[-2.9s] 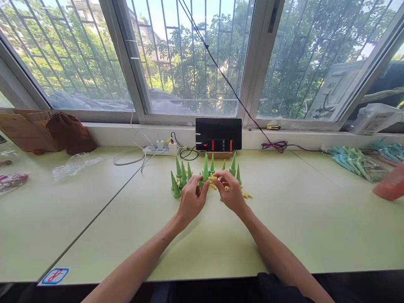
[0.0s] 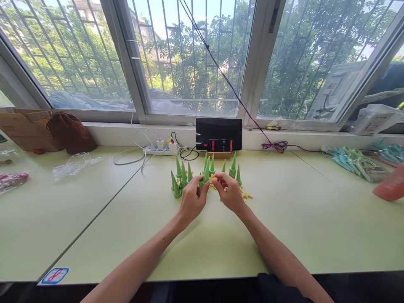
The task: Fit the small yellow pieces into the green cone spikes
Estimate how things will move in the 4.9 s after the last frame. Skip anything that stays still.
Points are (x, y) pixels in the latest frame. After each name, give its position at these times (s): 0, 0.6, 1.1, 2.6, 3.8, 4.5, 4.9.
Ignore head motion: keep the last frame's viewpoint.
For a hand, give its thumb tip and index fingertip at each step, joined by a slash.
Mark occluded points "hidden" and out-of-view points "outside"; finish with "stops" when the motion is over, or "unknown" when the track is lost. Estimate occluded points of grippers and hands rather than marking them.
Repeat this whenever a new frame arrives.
right hand: (214, 181)/(212, 180) (213, 180)/(212, 182) (213, 180)/(212, 183) (214, 180)/(212, 184) (213, 181)/(212, 182) (214, 180)/(214, 186) (213, 181)/(214, 189)

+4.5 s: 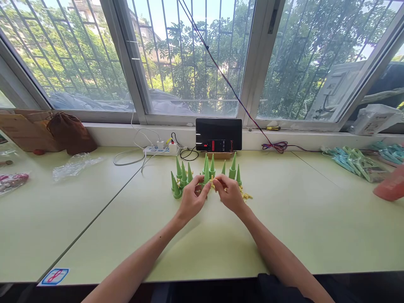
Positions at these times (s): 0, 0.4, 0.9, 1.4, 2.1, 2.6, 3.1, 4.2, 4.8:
right hand: (214, 181)/(214, 187) (213, 182)/(214, 189) (213, 182)/(218, 194) (213, 183)/(215, 190) (212, 183)/(215, 193) (212, 183)/(214, 192) (212, 182)/(217, 194) (212, 184)/(213, 193) (211, 184)/(216, 196)

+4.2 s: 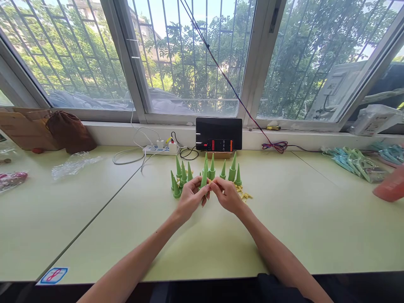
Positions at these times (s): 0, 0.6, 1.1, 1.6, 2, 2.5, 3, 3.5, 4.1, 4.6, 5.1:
green cone spike: (204, 178) (204, 178) (204, 178) (204, 178) (205, 178) (204, 178) (204, 178) (204, 178) (204, 178) (206, 186) (204, 185)
small yellow piece: (209, 181) (209, 181) (209, 181) (209, 181) (209, 181) (209, 182) (209, 181) (209, 181) (208, 182) (210, 192) (205, 190)
right hand: (211, 184)/(213, 192) (211, 183)/(216, 195) (212, 184)/(216, 194) (212, 183)/(214, 196) (212, 182)/(214, 197) (211, 182)/(214, 198) (212, 181)/(214, 197) (212, 181)/(213, 198) (212, 181)/(217, 196) (220, 176)/(221, 194) (219, 177)/(220, 194)

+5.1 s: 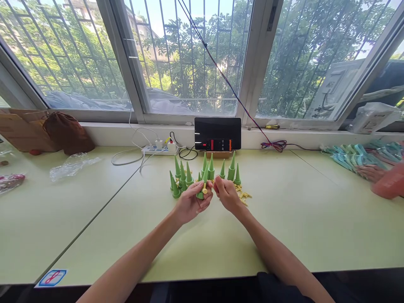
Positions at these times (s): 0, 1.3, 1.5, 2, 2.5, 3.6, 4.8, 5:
green cone spike: (203, 185) (202, 186) (202, 186) (199, 187) (201, 181) (203, 182) (223, 184) (221, 184)
small yellow piece: (205, 190) (203, 191) (203, 191) (201, 190) (207, 184) (209, 182) hidden hidden
left hand: (205, 183)/(211, 188) (205, 181)/(205, 192) (206, 180)/(206, 192) (202, 178)/(203, 191) (208, 179)/(205, 186) (212, 187)/(207, 190) (215, 193)/(213, 192) (225, 213)/(221, 219)
right hand: (218, 176)/(220, 194) (216, 178)/(219, 194) (216, 178)/(219, 194) (216, 177)/(219, 194) (216, 178)/(218, 192) (212, 181)/(217, 193) (230, 172)/(231, 181) (225, 173)/(227, 182)

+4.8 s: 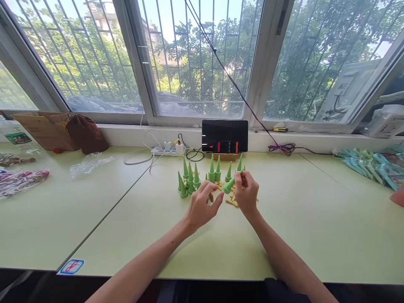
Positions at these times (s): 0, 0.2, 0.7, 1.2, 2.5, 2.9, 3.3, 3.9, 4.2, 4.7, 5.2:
green cone spike: (229, 185) (227, 185) (219, 193) (218, 194) (214, 186) (214, 186) (214, 186) hidden hidden hidden hidden
green cone spike: (244, 168) (244, 168) (244, 168) (244, 168) (244, 175) (244, 175) (254, 167) (219, 187) (220, 186) stops
left hand: (222, 194)/(219, 193) (232, 215)/(227, 221) (231, 223)/(223, 228) (230, 224)/(223, 229) (222, 203)/(221, 208) (222, 205)/(225, 201) (222, 203)/(226, 196) (222, 194)/(220, 185) stops
right hand: (237, 174)/(238, 183) (232, 175)/(234, 184) (218, 186)/(221, 191) (217, 189)/(222, 194) (244, 181)/(245, 169) (245, 180)/(243, 172) (251, 168)/(252, 167) (220, 182)/(221, 184) (223, 179)/(222, 186) (225, 178)/(225, 189) (233, 174)/(231, 180)

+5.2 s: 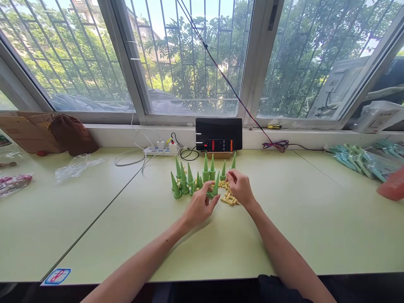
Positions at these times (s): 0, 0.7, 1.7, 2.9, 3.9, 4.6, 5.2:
green cone spike: (216, 186) (215, 185) (216, 185) (213, 182) (211, 181) (211, 177) (209, 177)
small yellow piece: hidden hidden hidden (222, 208) hidden (221, 178) (216, 181)
left hand: (218, 196)/(215, 185) (218, 194)/(215, 184) (219, 195)/(215, 186) (213, 185)/(215, 184) (209, 182)/(213, 182) (213, 185)/(214, 180) (209, 182)/(213, 183)
right hand: (228, 173)/(226, 178) (230, 183)/(227, 185) (227, 187)/(227, 188) (227, 175)/(224, 182) (215, 217)/(218, 217) (221, 177)/(222, 180) (218, 182)/(216, 180)

